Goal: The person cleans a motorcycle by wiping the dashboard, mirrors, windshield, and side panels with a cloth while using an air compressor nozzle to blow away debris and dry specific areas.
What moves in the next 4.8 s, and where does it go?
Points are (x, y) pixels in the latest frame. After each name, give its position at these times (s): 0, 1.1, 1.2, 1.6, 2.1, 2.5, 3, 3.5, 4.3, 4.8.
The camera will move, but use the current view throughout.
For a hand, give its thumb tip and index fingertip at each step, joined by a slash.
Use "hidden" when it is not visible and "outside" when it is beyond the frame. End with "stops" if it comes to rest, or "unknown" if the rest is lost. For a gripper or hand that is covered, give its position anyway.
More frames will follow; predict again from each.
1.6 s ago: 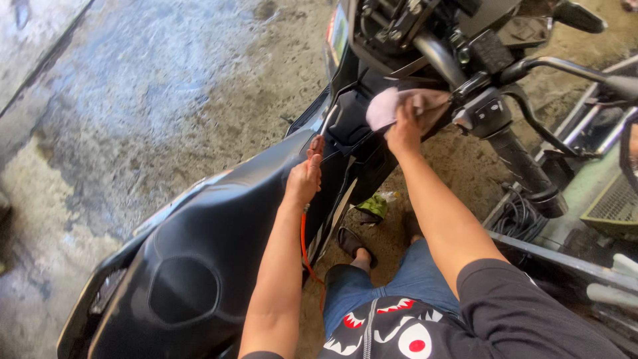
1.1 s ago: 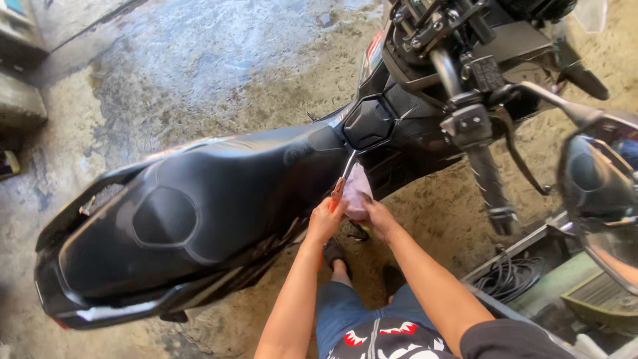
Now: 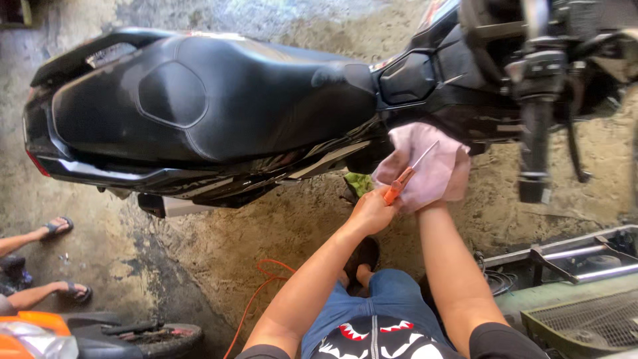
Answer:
pale pink cloth: (424, 166) (410, 104) (402, 113) (314, 171) (321, 164) (324, 172) (413, 133) (404, 128) (448, 95) (436, 93)
orange air blow gun with hose: (399, 184) (302, 184) (299, 187) (282, 219) (299, 203) (294, 207) (330, 189) (348, 172) (364, 148) (375, 118)
left hand: (402, 201)/(398, 195) (307, 192)/(300, 191) (305, 196)/(297, 195) (284, 227)/(287, 219) (300, 212)/(302, 219) (296, 216)/(299, 216) (332, 198)/(328, 194) (348, 181)/(345, 184) (370, 157)/(353, 159) (383, 125)/(358, 131)
right hand: (405, 158)/(409, 154) (370, 104)/(372, 93) (374, 106)/(378, 95) (316, 158)/(323, 147) (317, 162)/(324, 151) (301, 183)/(312, 164) (387, 129)/(393, 116) (390, 115)/(396, 100) (407, 84)/(413, 64) (401, 79)/(409, 57)

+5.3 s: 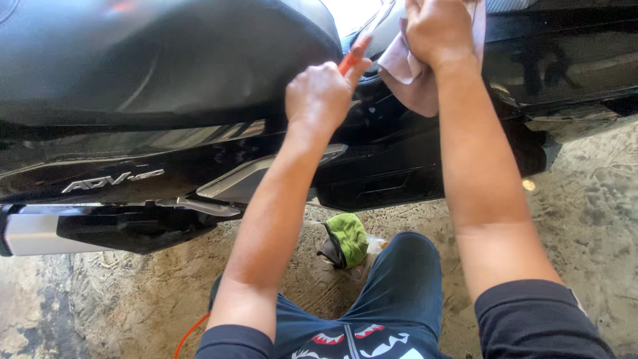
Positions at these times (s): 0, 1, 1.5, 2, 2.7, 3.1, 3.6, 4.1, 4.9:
pale pink cloth: (424, 65) (390, 107) (350, 149) (407, 171) (359, 159) (493, 163) (558, 205) (501, 205) (581, 145)
orange air blow gun with hose: (354, 57) (318, 147) (266, 212) (304, 213) (294, 211) (318, 218) (361, 216) (394, 227) (437, 157)
left hand: (368, 63)/(335, 90) (330, 156)/(308, 167) (278, 225)/(259, 231) (309, 225)/(285, 230) (300, 224)/(280, 229) (323, 233)/(305, 234) (364, 229)/(340, 231) (396, 238)/(367, 237) (439, 174)/(408, 173)
right hand: outside (359, 104)/(365, 74) (367, 165)/(394, 153) (369, 186)/(381, 179) (355, 182)/(372, 170) (444, 168)/(450, 162) (537, 195)/(554, 194) (533, 203)/(524, 194) (591, 138)/(623, 131)

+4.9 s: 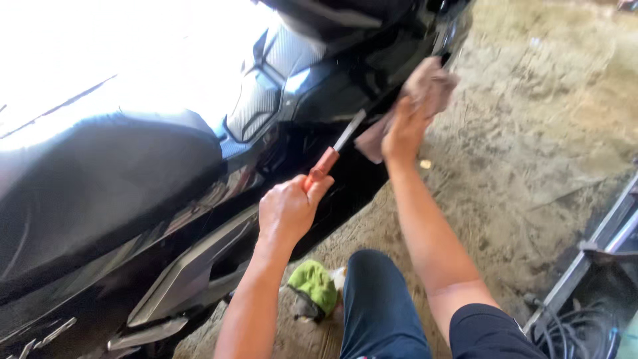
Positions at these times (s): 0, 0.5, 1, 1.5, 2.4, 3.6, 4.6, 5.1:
pale pink cloth: (414, 105) (445, 87) (460, 56) (357, 97) (320, 209) (353, 181) (362, 182) (288, 240)
orange air blow gun with hose: (322, 167) (377, 134) (364, 126) (267, 191) (271, 269) (252, 282) (328, 221) (253, 287)
left hand: (328, 178)/(311, 190) (385, 145)/(358, 163) (371, 141)/(346, 158) (274, 198)/(272, 210) (278, 277)/(266, 296) (261, 288)/(243, 312) (333, 224)/(316, 240) (261, 293)/(254, 309)
right hand: (413, 97)/(431, 83) (465, 66)/(476, 53) (475, 36)/(474, 43) (320, 123)/(326, 93) (338, 188)/(339, 189) (346, 190)/(350, 182) (370, 180)/(365, 176) (335, 192)/(331, 189)

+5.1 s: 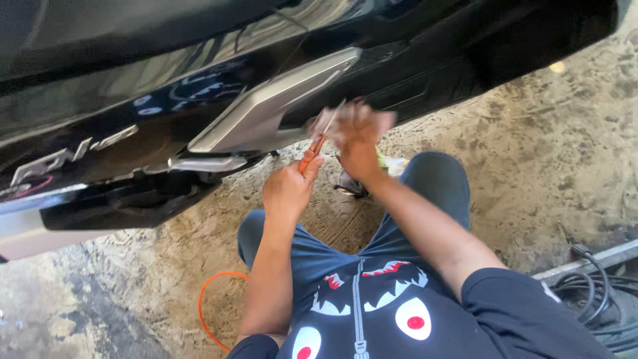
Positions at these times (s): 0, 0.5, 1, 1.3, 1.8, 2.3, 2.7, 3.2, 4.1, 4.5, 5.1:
pale pink cloth: (351, 123) (324, 103) (282, 92) (237, 150) (264, 109) (326, 117) (341, 135) (382, 146) (459, 125) (593, 21) (471, 82)
orange air blow gun with hose: (312, 153) (252, 182) (210, 192) (180, 226) (187, 223) (199, 212) (222, 217) (273, 209) (331, 173) (455, 78) (392, 107)
left hand: (321, 160)/(306, 175) (262, 188)/(260, 175) (213, 207)/(227, 194) (182, 242)/(203, 229) (187, 236)/(205, 228) (199, 224)/(218, 234) (221, 228)/(228, 252) (271, 214)/(268, 231) (341, 176)/(332, 186) (462, 92)/(424, 108) (401, 116)/(368, 130)
right hand: (429, 85)/(423, 80) (320, 121)/(319, 108) (264, 131)/(272, 97) (252, 155)/(238, 143) (265, 125)/(255, 109) (296, 144)/(288, 127) (316, 165)/(295, 153) (382, 159)/(377, 141) (457, 121)/(475, 114) (555, 36)/(582, 4) (462, 66)/(481, 47)

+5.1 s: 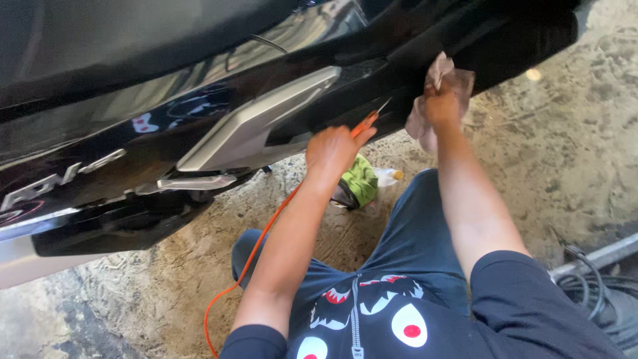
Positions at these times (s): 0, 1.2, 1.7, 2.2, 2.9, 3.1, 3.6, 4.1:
pale pink cloth: (441, 98) outside outside (314, 19) (99, 113) (256, 46) (284, 73) (253, 113)
orange air blow gun with hose: (365, 124) (235, 126) (236, 124) (241, 124) (86, 210) (147, 186) (173, 205) (153, 241)
left hand: (373, 132)/(344, 146) (246, 131)/(235, 153) (248, 131)/(239, 152) (253, 133)/(242, 159) (80, 227)/(121, 191) (143, 200)/(163, 186) (175, 216)/(181, 214) (157, 247)/(173, 260)
right hand: (431, 83)/(446, 65) (317, 1)/outside (332, 21)/(314, 2) (306, 36)/(297, 22) (106, 141)/(82, 124) (221, 56)/(220, 25) (254, 109)/(248, 88) (232, 140)/(221, 127)

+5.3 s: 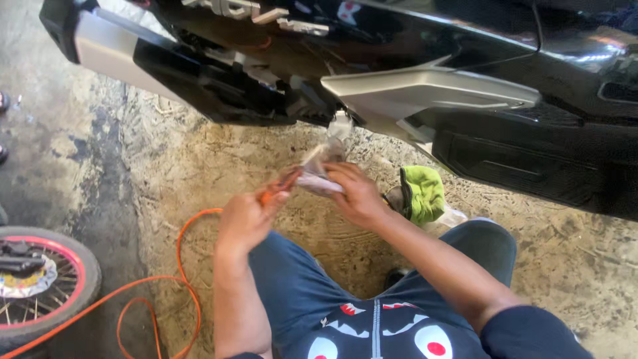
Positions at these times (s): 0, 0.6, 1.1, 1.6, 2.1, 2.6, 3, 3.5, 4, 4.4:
pale pink cloth: (321, 170) (569, 160) (484, 112) (536, 182) (431, 163) (476, 157) (381, 128) (377, 143) (376, 160) (408, 162)
orange air blow gun with hose: (281, 185) (476, 158) (388, 160) (413, 193) (354, 192) (316, 181) (293, 156) (315, 167) (314, 163) (294, 137)
silver folding passenger footpeg: (339, 132) (385, 152) stops
left hand: (286, 193)/(277, 193) (483, 175)/(441, 169) (399, 172)/(370, 172) (419, 204)/(388, 205) (361, 199)/(341, 204) (322, 188)/(314, 192) (294, 163)/(289, 175) (316, 175)/(311, 182) (313, 173)/(309, 178) (303, 151)/(295, 164)
right hand: (332, 191)/(328, 178) (575, 166)/(598, 153) (453, 131)/(473, 116) (529, 183)/(527, 179) (437, 158)/(429, 152) (440, 162)/(432, 150) (366, 145)/(367, 116) (371, 176)/(385, 158) (378, 174)/(388, 164) (388, 172)/(386, 169)

